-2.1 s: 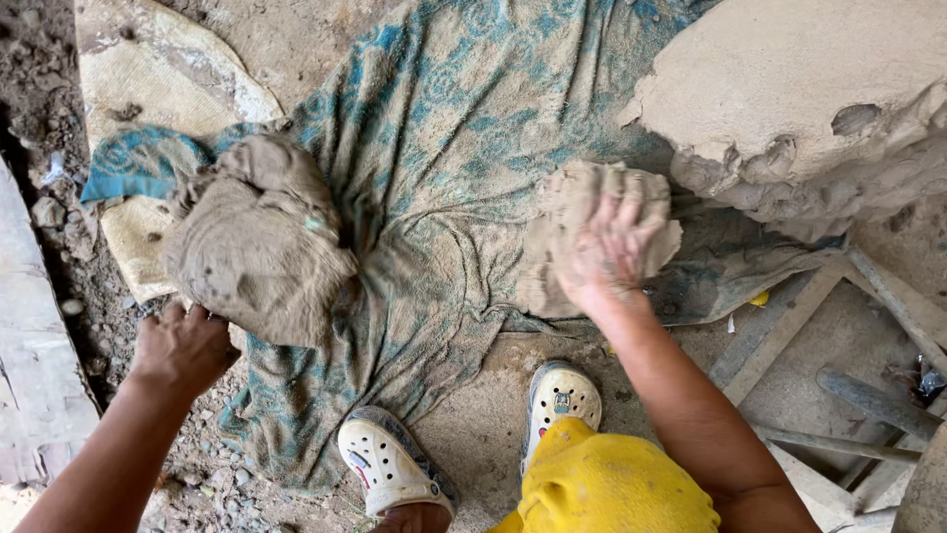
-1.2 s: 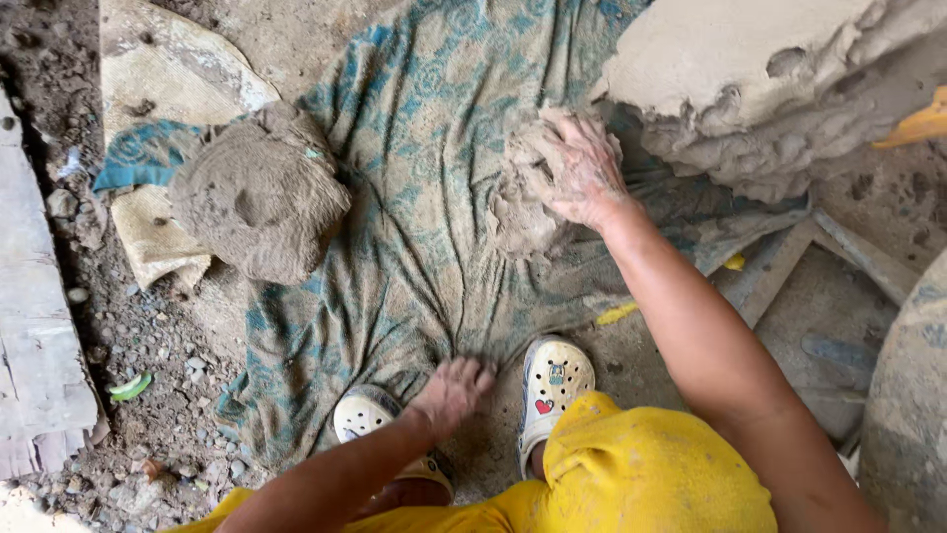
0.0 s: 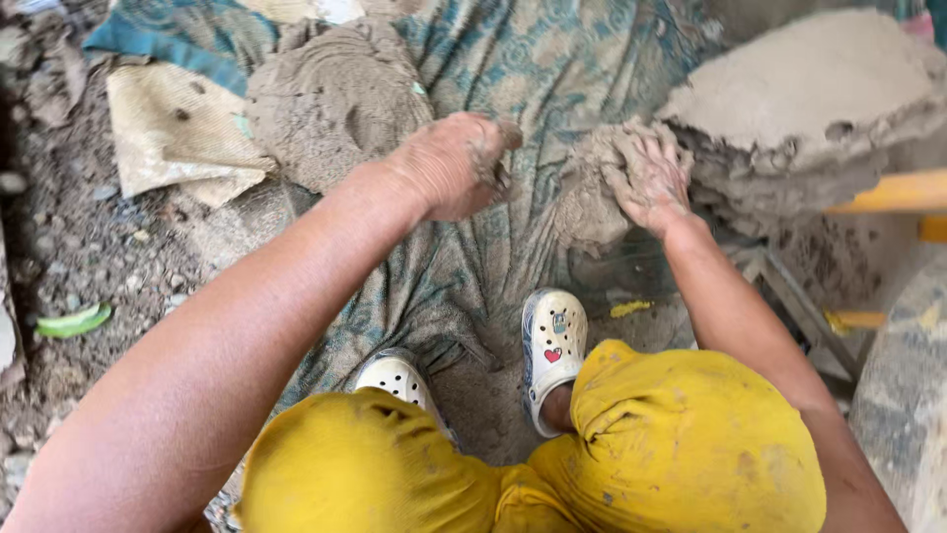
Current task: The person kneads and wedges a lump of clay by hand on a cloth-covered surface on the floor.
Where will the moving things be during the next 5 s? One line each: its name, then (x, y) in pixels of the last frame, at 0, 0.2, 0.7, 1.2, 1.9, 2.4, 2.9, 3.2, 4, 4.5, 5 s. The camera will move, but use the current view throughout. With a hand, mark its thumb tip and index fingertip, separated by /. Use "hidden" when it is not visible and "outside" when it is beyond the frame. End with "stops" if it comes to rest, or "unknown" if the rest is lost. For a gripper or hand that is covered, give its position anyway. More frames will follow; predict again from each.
small lump of grey clay: (610, 185) (620, 195) (607, 187) (641, 154) (539, 145) (550, 146) (566, 147) (549, 143) (530, 139) (543, 143) (572, 158)
left hand: (496, 197)/(516, 141) (509, 217)/(499, 169) (588, 180)/(556, 155) (581, 138)/(533, 110) (509, 186)/(487, 117) (551, 153)/(502, 123) (525, 170)/(523, 133) (522, 130)/(507, 99) (497, 132)/(466, 126) (529, 198)/(470, 151) (516, 197)/(483, 156)
right hand: (607, 174)/(614, 136) (654, 167)/(673, 141) (673, 174)/(639, 167) (676, 208)/(691, 156) (554, 180)/(574, 97) (558, 144)/(588, 81) (567, 184)/(606, 114) (584, 138)/(587, 110) (586, 137)/(601, 96) (595, 130)/(601, 97) (619, 167)/(640, 135)

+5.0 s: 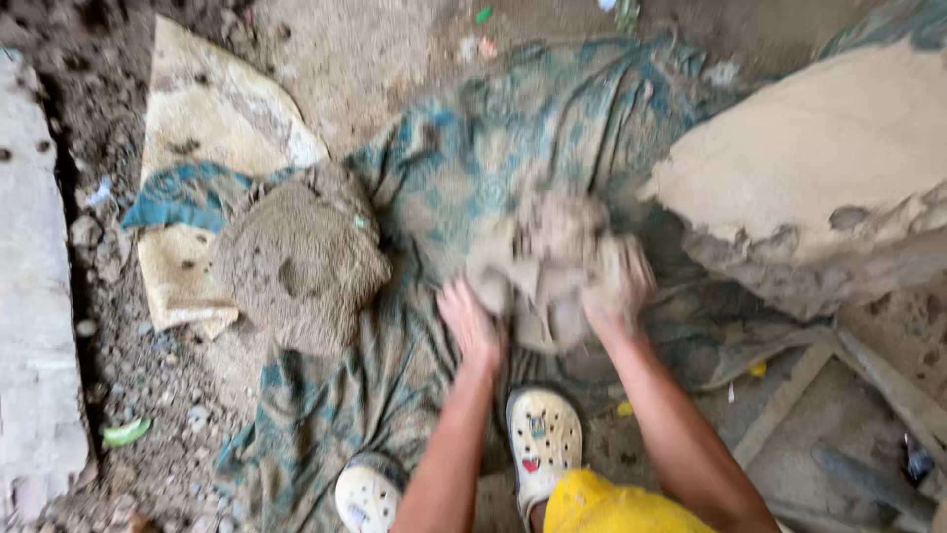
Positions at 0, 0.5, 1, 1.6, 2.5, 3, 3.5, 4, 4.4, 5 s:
small lump of grey clay: (545, 264) (556, 273) (506, 276) (510, 267) (507, 272) (519, 251) (524, 279) (517, 265) (503, 294) (520, 286)
left hand: (500, 300)/(460, 266) (502, 266)/(515, 222) (506, 278)/(445, 200) (456, 273)/(458, 231) (469, 282)/(464, 241) (481, 221)/(463, 205) (491, 301)/(482, 252) (469, 237)/(461, 225) (498, 269)/(460, 216) (472, 257)/(466, 242)
right hand: (592, 273)/(605, 242) (559, 344)/(597, 301) (529, 294)/(539, 218) (559, 269)/(544, 211) (526, 294)/(530, 234) (558, 214)/(543, 174) (541, 320)/(535, 244) (552, 221)/(521, 185) (535, 294)/(532, 231) (539, 238)/(499, 220)

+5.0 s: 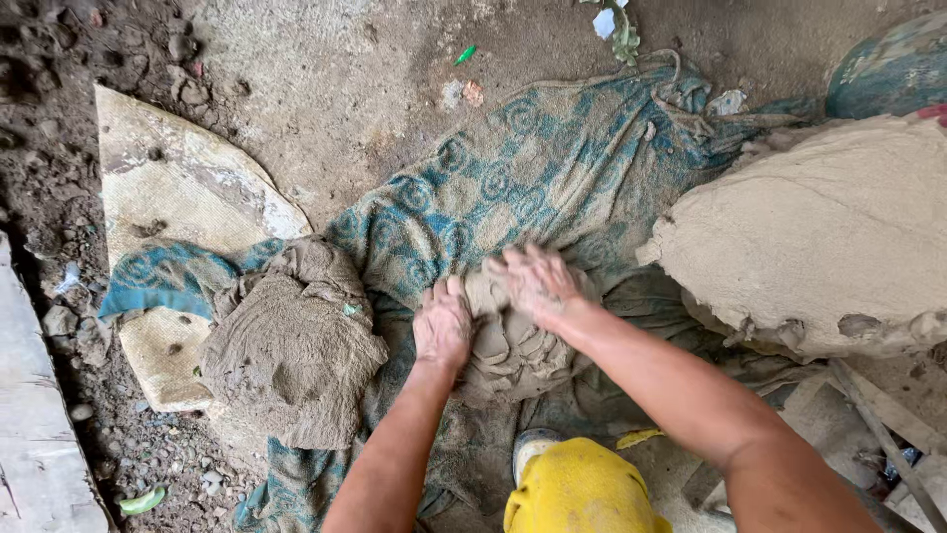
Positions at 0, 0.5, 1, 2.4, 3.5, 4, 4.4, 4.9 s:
small lump of grey clay: (511, 333) (499, 358) (524, 336) (532, 393) (517, 316) (509, 319) (507, 269) (512, 334)
left hand: (458, 303)/(452, 286) (493, 332)/(469, 282) (459, 306)/(468, 282) (460, 365)/(440, 352) (502, 315)/(453, 259) (469, 341)/(469, 293) (456, 260)/(441, 209) (509, 374)/(487, 306)
right hand: (529, 281)/(486, 260) (533, 350)/(522, 309) (498, 287)/(489, 275) (586, 404)/(608, 382) (518, 311)/(537, 235) (541, 344)/(546, 278) (556, 256)/(549, 202) (529, 377)/(534, 303)

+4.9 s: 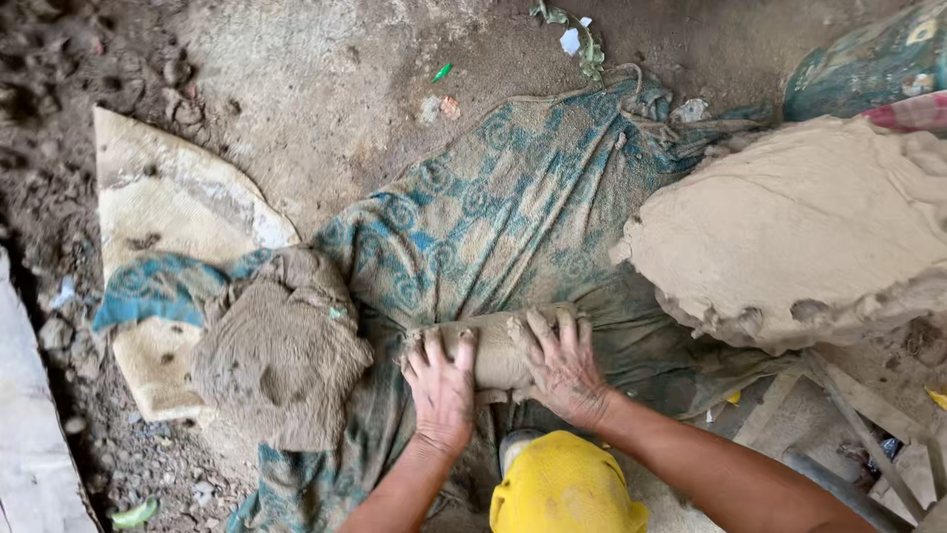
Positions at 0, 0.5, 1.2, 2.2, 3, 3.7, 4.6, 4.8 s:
small lump of grey clay: (496, 351) (498, 329) (498, 357) (491, 330) (497, 322) (517, 324) (491, 339) (495, 335)
left hand: (495, 389)/(471, 326) (447, 279)/(449, 268) (484, 384)/(472, 336) (477, 372)/(422, 305) (425, 300)/(414, 282) (436, 360)/(423, 318) (432, 397)/(392, 374) (499, 376)/(425, 295)
right hand: (515, 392)/(514, 321) (532, 296)/(516, 249) (512, 393)/(495, 337) (502, 260)/(495, 234) (504, 325)/(562, 254) (565, 321)/(573, 292) (462, 369)/(446, 352) (510, 345)/(494, 242)

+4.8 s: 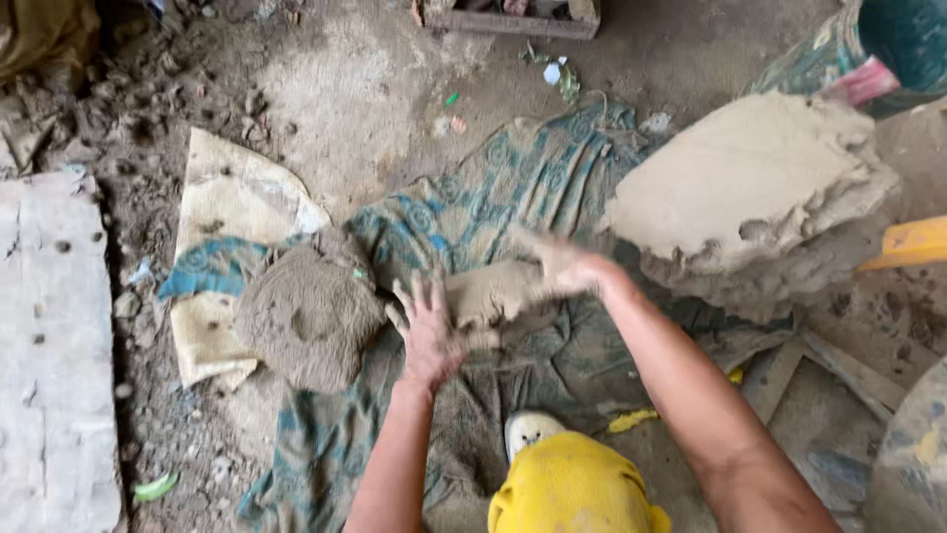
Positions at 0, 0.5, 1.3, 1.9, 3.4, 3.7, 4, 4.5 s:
left hand: (497, 338)/(434, 264) (457, 297)/(458, 250) (476, 322)/(432, 244) (463, 266)/(459, 237) (484, 375)/(453, 312) (487, 377)/(450, 312) (483, 368)/(444, 304) (505, 356)/(451, 299)
right hand: (508, 308)/(496, 220) (556, 307)/(533, 260) (536, 323)/(544, 240) (527, 287)/(533, 223) (492, 310)/(475, 293) (499, 326)/(474, 299) (504, 324)/(508, 308) (485, 253)/(473, 202)

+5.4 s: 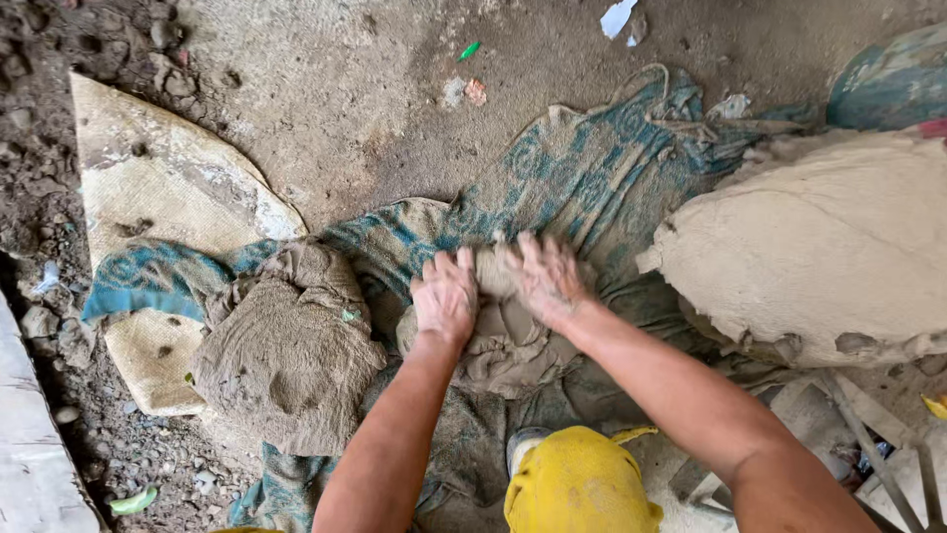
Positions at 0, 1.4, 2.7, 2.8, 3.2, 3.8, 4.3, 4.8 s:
small lump of grey clay: (500, 320) (502, 315) (496, 304) (499, 297) (531, 274) (561, 281) (510, 339) (506, 352)
left hand: (463, 281)/(457, 267) (488, 293)/(478, 267) (421, 311)/(417, 278) (431, 312)/(423, 282) (512, 345)/(528, 320) (501, 470)/(430, 436) (443, 303)/(395, 268) (516, 402)/(460, 328)
right hand: (532, 286)/(502, 253) (517, 285)/(513, 266) (575, 291)/(587, 239) (577, 285)/(589, 235) (600, 266)/(625, 250) (666, 312)/(658, 275) (510, 266)/(508, 229) (528, 395)/(540, 315)

